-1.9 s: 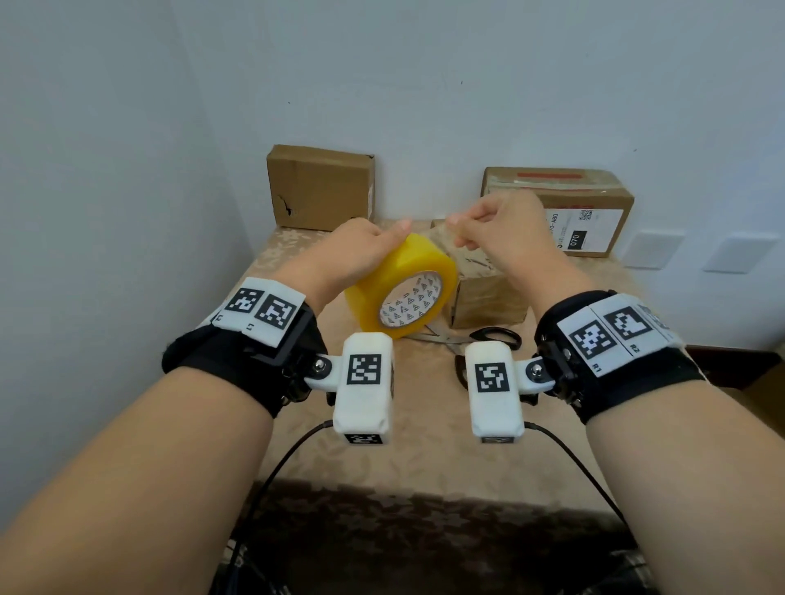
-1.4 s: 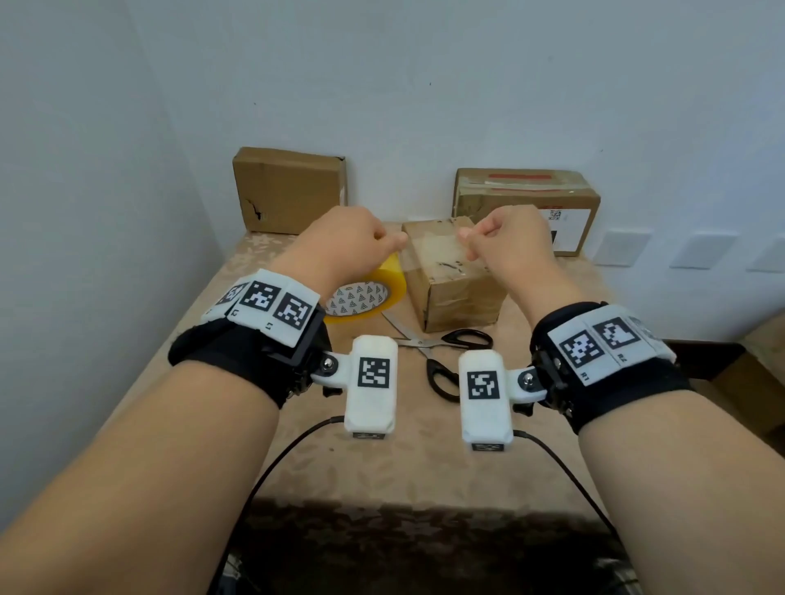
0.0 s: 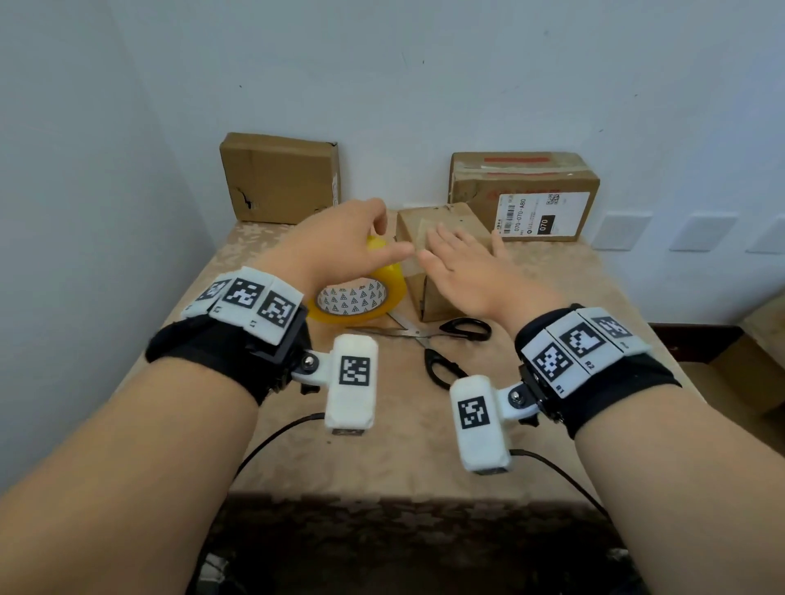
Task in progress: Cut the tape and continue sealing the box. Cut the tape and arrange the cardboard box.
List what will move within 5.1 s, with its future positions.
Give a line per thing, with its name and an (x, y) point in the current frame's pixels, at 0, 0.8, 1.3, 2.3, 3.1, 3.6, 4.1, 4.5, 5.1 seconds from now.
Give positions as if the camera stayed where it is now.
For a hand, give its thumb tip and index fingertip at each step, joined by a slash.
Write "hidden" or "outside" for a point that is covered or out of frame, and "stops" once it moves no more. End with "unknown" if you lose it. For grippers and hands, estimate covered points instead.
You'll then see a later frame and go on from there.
yellow packing tape roll: (355, 288) (338, 295) (342, 292) (336, 289) (341, 287) (353, 297) (350, 298) (349, 301) (362, 285)
black-handled scissors: (420, 334) (420, 334) (420, 334) (420, 334) (420, 334) (420, 334) (420, 334) (433, 349) (497, 329)
left hand: (413, 248)/(384, 237) (380, 287)/(393, 264) (382, 286)/(396, 255) (372, 275)/(383, 243) (379, 273)/(388, 243) (388, 269)/(398, 248) (391, 262)/(389, 240) (401, 252)/(380, 250) (388, 260)/(377, 267)
right hand: (424, 250)/(429, 226) (416, 253)/(429, 224) (418, 248)/(429, 221) (413, 250)/(436, 219) (429, 245)/(442, 216) (427, 250)/(442, 218) (439, 277)/(450, 284) (459, 372)/(445, 320) (487, 353)/(500, 346)

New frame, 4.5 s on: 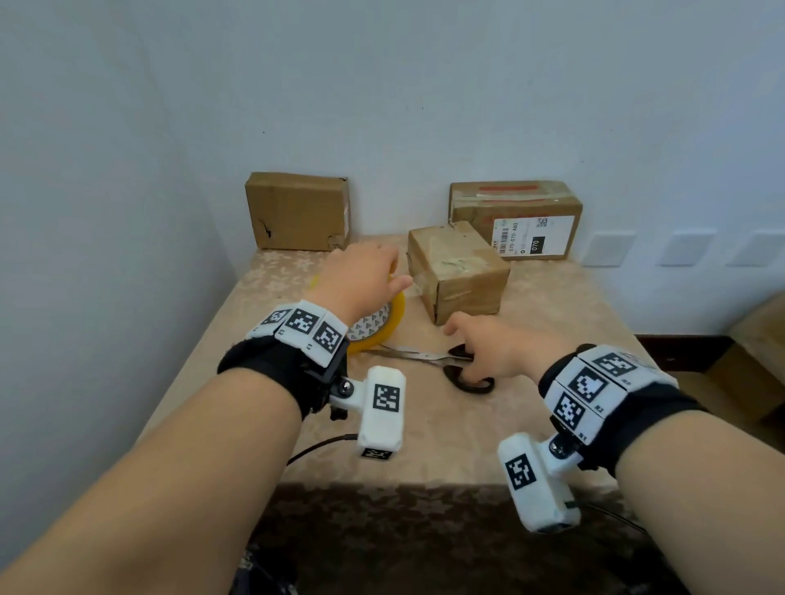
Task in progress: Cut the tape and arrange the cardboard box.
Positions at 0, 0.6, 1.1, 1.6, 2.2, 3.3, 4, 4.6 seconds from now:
yellow packing tape roll: (364, 317) (375, 303) (367, 307) (353, 313) (361, 319) (333, 310) (364, 318) (373, 315)
black-handled scissors: (439, 358) (495, 338) (472, 350) (462, 321) (465, 255) (427, 256) (452, 256) (476, 221)
small taped cardboard box: (457, 271) (457, 271) (434, 262) (415, 251) (441, 298) (433, 294) (456, 286) (462, 282)
left hand: (409, 273)/(390, 272) (398, 280)/(388, 286) (397, 274)/(385, 280) (391, 270)/(375, 281) (406, 278)/(405, 273) (380, 307)/(375, 266) (405, 305)/(413, 282) (412, 283)/(398, 288)
right hand: (464, 377)/(449, 332) (487, 359)/(498, 353) (467, 367)/(478, 388) (457, 318)/(468, 355) (431, 274)/(474, 258) (397, 282)/(440, 257) (436, 284)/(458, 264) (444, 229)/(460, 241)

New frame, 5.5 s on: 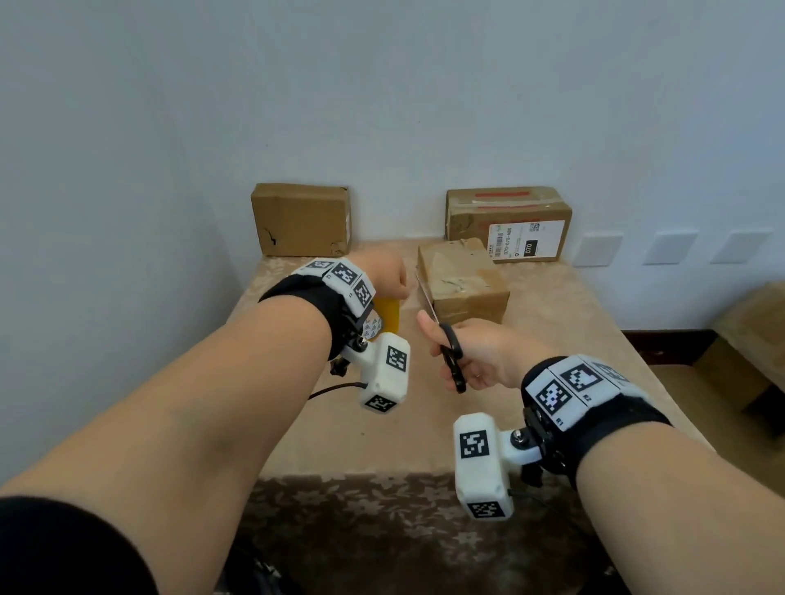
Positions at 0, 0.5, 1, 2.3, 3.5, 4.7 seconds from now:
yellow packing tape roll: (379, 317) (375, 322) (377, 326) (365, 325) (342, 343) (305, 327)
black-handled scissors: (439, 328) (439, 328) (441, 335) (450, 327) (439, 361) (439, 361)
left hand: (405, 289)/(393, 296) (401, 284)/(385, 290) (412, 295)/(406, 304) (404, 293)/(400, 304) (382, 296)/(378, 286) (374, 315)/(373, 282)
right hand: (414, 308)/(429, 354) (415, 312)/(427, 351) (418, 322)/(432, 362) (429, 330)/(448, 351) (388, 293)/(395, 282) (432, 295)/(443, 263)

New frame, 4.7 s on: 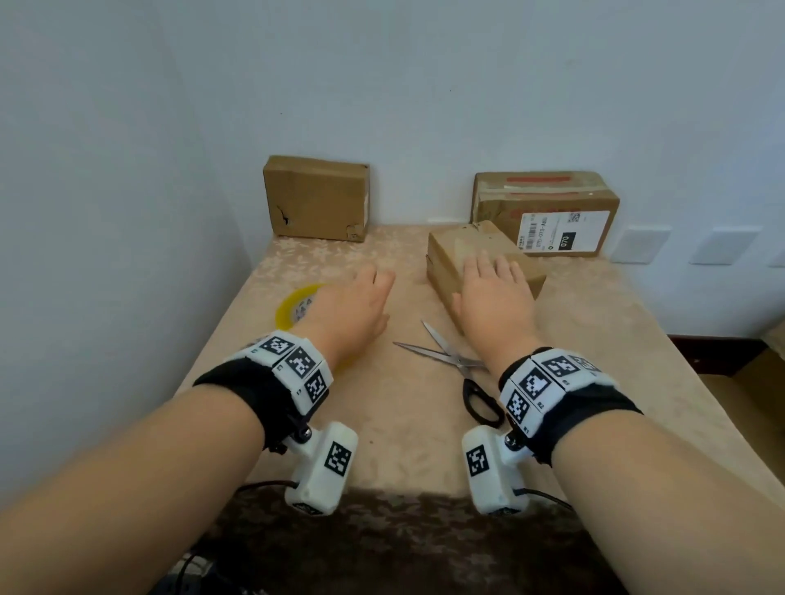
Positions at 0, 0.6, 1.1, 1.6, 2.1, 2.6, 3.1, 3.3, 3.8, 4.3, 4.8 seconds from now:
small taped cardboard box: (483, 270) (486, 270) (490, 265) (505, 277) (470, 277) (451, 280) (450, 275) (450, 276) (451, 275) (440, 268) (442, 268)
left hand: (391, 308)/(391, 270) (480, 279)/(480, 252) (459, 250)/(447, 235) (448, 279)/(447, 260) (444, 250)/(430, 220) (443, 258)/(434, 254) (461, 268)/(449, 263) (455, 260)/(447, 261) (448, 255)/(439, 267) (437, 278)/(441, 256) (448, 275)/(455, 257)
right hand: (457, 288)/(471, 252) (478, 304)/(499, 250) (454, 287)/(504, 262) (547, 271)/(522, 260) (493, 268)/(505, 264) (454, 287)/(460, 255) (472, 271)/(451, 269) (475, 273)/(452, 265) (435, 275)/(436, 279) (458, 253)/(456, 266) (465, 254)/(469, 264)

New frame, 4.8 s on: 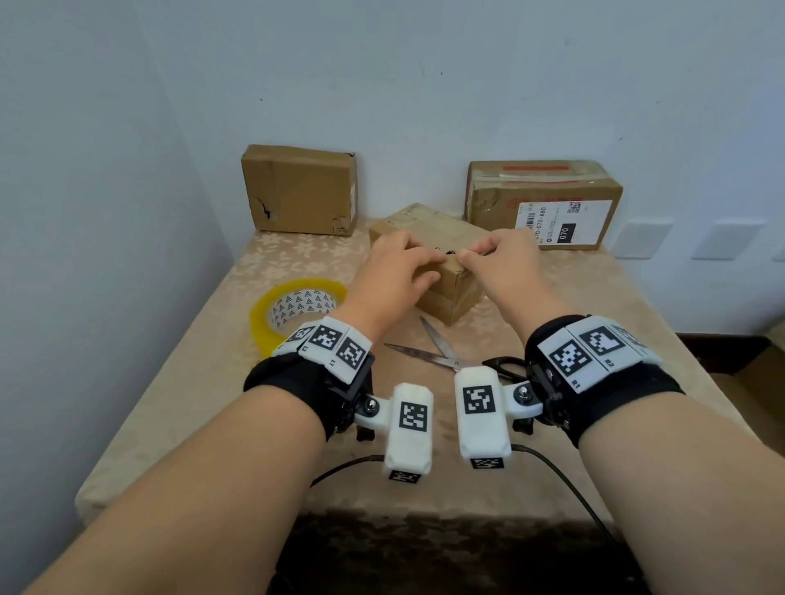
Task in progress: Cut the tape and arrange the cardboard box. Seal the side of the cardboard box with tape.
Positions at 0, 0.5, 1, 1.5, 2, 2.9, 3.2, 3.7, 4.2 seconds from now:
yellow packing tape roll: (300, 318) (312, 339) (325, 299) (357, 301) (341, 314) (457, 298) (554, 290) (574, 279) (577, 302)
left hand: (438, 268)/(446, 249) (378, 305)/(361, 274) (361, 274)/(354, 233) (396, 270)/(402, 252) (401, 278)/(401, 259) (400, 190)/(397, 209) (400, 225)/(402, 235) (476, 225)/(472, 266) (470, 231)/(461, 245)
right hand: (457, 247)/(461, 257) (439, 266)/(446, 234) (402, 253)/(396, 220) (401, 247)/(402, 255) (396, 235)/(400, 241) (410, 243)/(415, 227) (501, 257)/(515, 237) (518, 255)/(515, 225) (503, 273)/(509, 249)

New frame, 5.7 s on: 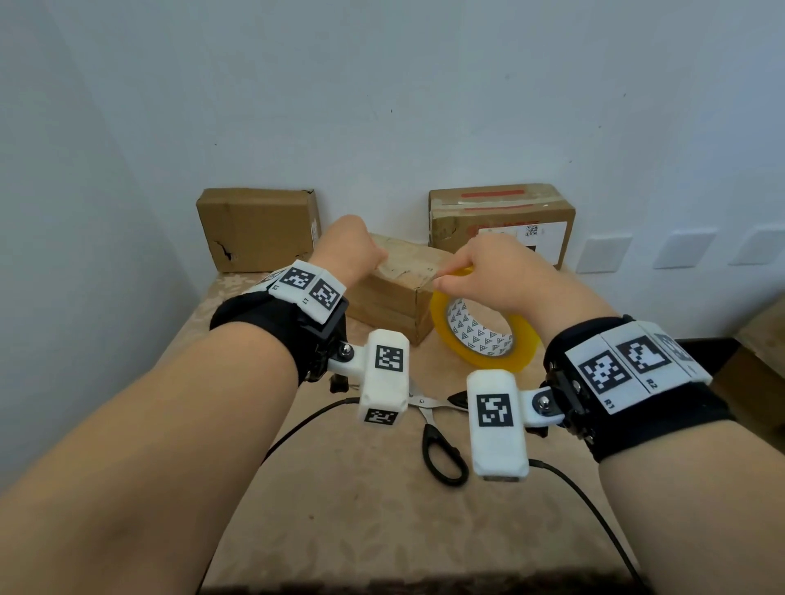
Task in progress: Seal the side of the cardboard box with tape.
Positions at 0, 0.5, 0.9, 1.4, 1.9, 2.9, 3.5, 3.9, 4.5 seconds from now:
yellow packing tape roll: (485, 323) (480, 327) (482, 326) (476, 329) (461, 342) (483, 351) (463, 346) (368, 346) (273, 337)
small taped cardboard box: (400, 287) (400, 287) (400, 287) (389, 278) (407, 278) (407, 282) (409, 277) (396, 268) (375, 291)
left hand: (379, 250)/(369, 257) (382, 261)/(369, 266) (421, 283)/(428, 268) (423, 281)/(410, 253) (421, 288)/(422, 259) (432, 297)/(421, 263) (415, 258)/(405, 248) (398, 315)/(386, 304) (308, 304)/(303, 277)
right hand: (430, 276)/(429, 283) (429, 279)/(429, 290) (430, 277)/(439, 298) (449, 262)/(441, 279) (435, 271)/(442, 286) (460, 280)/(463, 298) (435, 273)/(447, 288) (402, 285)/(386, 296) (371, 314)/(389, 293)

